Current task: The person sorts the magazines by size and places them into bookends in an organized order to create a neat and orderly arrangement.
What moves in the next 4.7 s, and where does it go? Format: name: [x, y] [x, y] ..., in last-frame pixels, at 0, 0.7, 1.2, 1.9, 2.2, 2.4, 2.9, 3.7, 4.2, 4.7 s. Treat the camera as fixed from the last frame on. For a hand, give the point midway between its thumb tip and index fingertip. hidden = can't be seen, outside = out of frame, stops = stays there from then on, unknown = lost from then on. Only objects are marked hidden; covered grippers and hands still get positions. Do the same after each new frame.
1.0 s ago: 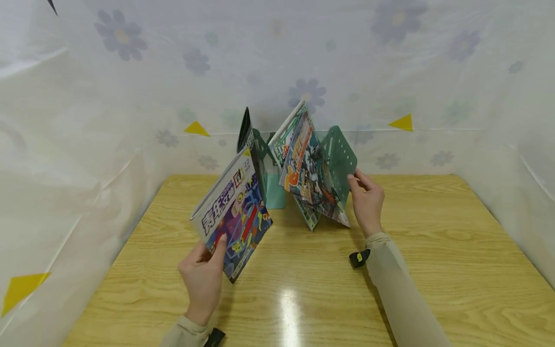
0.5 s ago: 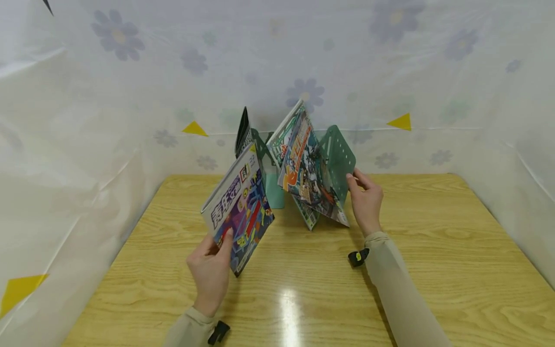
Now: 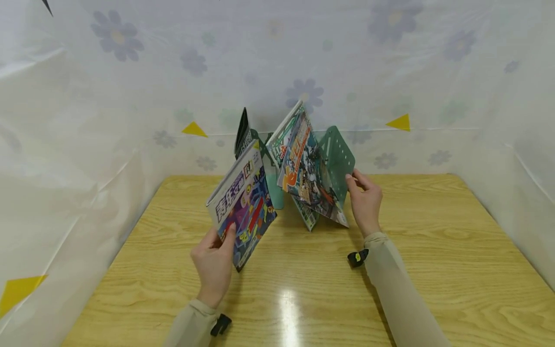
purple-covered magazine with white title band: [245, 203] [246, 197] [247, 196] [254, 192] [254, 191] [255, 190] [257, 187] [262, 182] [264, 177] [263, 175]
left hand: [235, 220] [237, 214] [238, 212] [247, 207] [248, 206] [249, 205] [252, 203] [257, 196] [262, 192] [260, 185]

